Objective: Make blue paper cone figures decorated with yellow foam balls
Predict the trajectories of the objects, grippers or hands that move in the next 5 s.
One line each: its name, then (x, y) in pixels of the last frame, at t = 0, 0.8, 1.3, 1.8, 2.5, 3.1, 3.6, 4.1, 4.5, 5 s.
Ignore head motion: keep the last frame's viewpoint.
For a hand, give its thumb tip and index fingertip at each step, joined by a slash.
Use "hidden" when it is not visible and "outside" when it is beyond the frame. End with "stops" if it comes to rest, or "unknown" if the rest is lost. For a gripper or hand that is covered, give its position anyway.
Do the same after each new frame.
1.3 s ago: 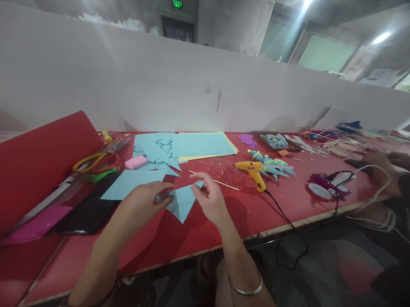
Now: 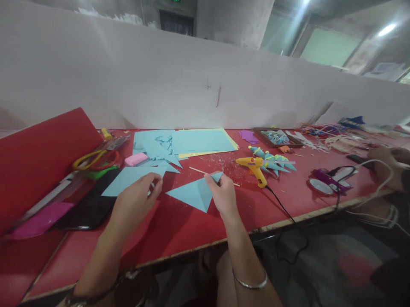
light blue origami paper: (197, 193) (186, 190) (178, 186) (169, 179) (177, 174) (183, 172) (183, 174) (178, 179) (178, 185) (173, 187)
left hand: (160, 185)/(160, 187) (193, 210)/(186, 168) unknown
right hand: (206, 174)/(208, 182) (187, 188)/(185, 170) (193, 183)/(195, 163) (183, 196)/(182, 184) (196, 179)/(195, 184) (191, 181)/(189, 188) (188, 185)/(188, 186) (181, 190)/(180, 192) (179, 195)/(174, 191) (184, 189)/(181, 188)

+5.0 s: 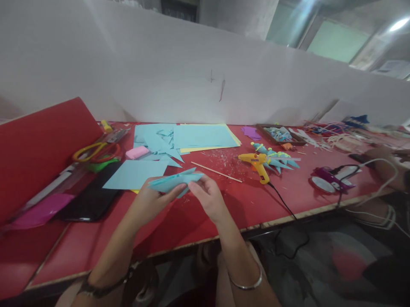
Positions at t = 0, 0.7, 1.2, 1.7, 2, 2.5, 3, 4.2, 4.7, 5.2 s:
light blue origami paper: (176, 181) (177, 181) (176, 181) (179, 183) (182, 179) (189, 181) (191, 185) (193, 184) (192, 185) (191, 178)
left hand: (183, 186)/(177, 198) (185, 183)/(179, 195) (183, 180)/(180, 201) (183, 183)/(172, 196) (182, 182)/(171, 200) (180, 186)/(167, 208) (180, 186)/(166, 210) (186, 187)/(188, 168) (184, 186)/(186, 174) (181, 178)/(182, 179)
right hand: (187, 183)/(184, 182) (190, 179)/(194, 183) (189, 181)/(190, 175) (186, 187)/(187, 191) (190, 182)/(194, 191) (191, 181)/(200, 192) (189, 183)/(185, 199) (197, 177)/(185, 177) (191, 179)/(184, 179) (192, 179)/(188, 179)

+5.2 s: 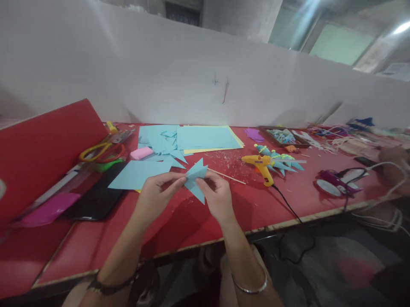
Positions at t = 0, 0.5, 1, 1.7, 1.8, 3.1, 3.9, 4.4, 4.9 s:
left hand: (185, 178)/(187, 180) (186, 179)/(186, 170) (189, 182)/(181, 198) (181, 179)/(168, 197) (182, 179)/(172, 198) (188, 183)/(187, 174) (187, 184)/(188, 177) (188, 185)/(179, 202) (188, 182)/(182, 198)
right hand: (197, 180)/(193, 180) (198, 179)/(199, 179) (195, 181)/(197, 170) (202, 181)/(193, 170) (199, 185)/(185, 180) (196, 182)/(193, 181) (196, 181)/(200, 179) (192, 182)/(195, 170) (193, 183)/(189, 186)

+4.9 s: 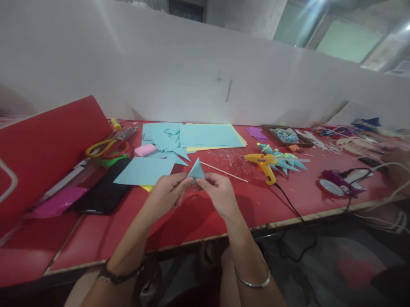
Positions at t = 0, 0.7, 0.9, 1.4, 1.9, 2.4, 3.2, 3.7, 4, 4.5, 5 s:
light blue origami paper: (197, 171) (187, 173) (187, 174) (192, 181) (184, 184) (185, 185) (199, 170) (195, 167) stops
light blue origami paper: (145, 171) (145, 171) (145, 171) (145, 171) (145, 171) (145, 171) (145, 171) (145, 171) (141, 169) (158, 155) (209, 217)
left hand: (191, 178)/(186, 194) (194, 181)/(194, 180) (191, 175)/(189, 177) (188, 176)/(186, 195) (187, 183)/(175, 195) (179, 181)/(165, 205) (154, 175)/(148, 193) (163, 184)/(166, 169) (160, 181)/(167, 170) (158, 167)/(165, 161) (179, 228)/(192, 235)
right hand: (197, 179)/(193, 182) (198, 177)/(195, 178) (199, 178)/(195, 180) (200, 177)/(203, 191) (189, 185)/(198, 199) (189, 183)/(202, 199) (207, 172)/(211, 188) (207, 176)/(205, 177) (202, 176)/(198, 180) (199, 175)/(203, 149) (234, 215)/(222, 222)

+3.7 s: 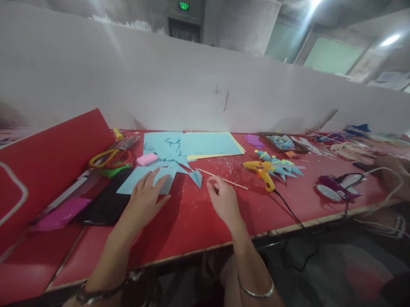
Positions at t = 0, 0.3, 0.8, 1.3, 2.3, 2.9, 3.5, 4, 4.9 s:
light blue origami paper: (147, 180) (147, 179) (169, 166) (216, 225) (213, 212) (207, 210) (206, 208) stops
left hand: (166, 193)/(169, 178) (163, 190)/(170, 179) (164, 177)/(170, 171) (184, 237)/(197, 243) (202, 231)/(202, 201) (204, 223)/(198, 198) (203, 227)/(198, 198) (203, 230)/(203, 204) (202, 228)/(204, 213)
right hand: (210, 184)/(207, 185) (204, 184)/(200, 189) (202, 184)/(206, 159) (237, 223)/(226, 230) (215, 209)/(214, 213) (202, 201)/(206, 202) (201, 199)/(205, 200) stops

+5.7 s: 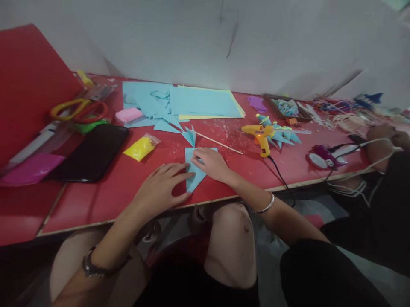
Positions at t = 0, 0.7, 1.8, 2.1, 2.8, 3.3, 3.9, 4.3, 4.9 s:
light blue origami paper: (197, 169) (199, 165) (198, 165) (201, 164) (195, 177) (188, 186) (191, 183) (190, 181) (190, 180)
left hand: (188, 192)/(193, 176) (185, 194)/(192, 174) (184, 194)/(192, 173) (188, 202)/(200, 176) (188, 203)/(194, 181) (169, 201)/(186, 192) (175, 203)/(184, 199) (182, 195)/(179, 195) (177, 190)/(163, 197)
right hand: (191, 160)/(195, 163) (202, 197)/(190, 196) (222, 166)/(218, 156) (212, 185)/(204, 173) (205, 204)/(194, 184) (200, 206)/(189, 193) (202, 199)/(190, 194) (195, 195)/(196, 193) (193, 187)/(200, 187)

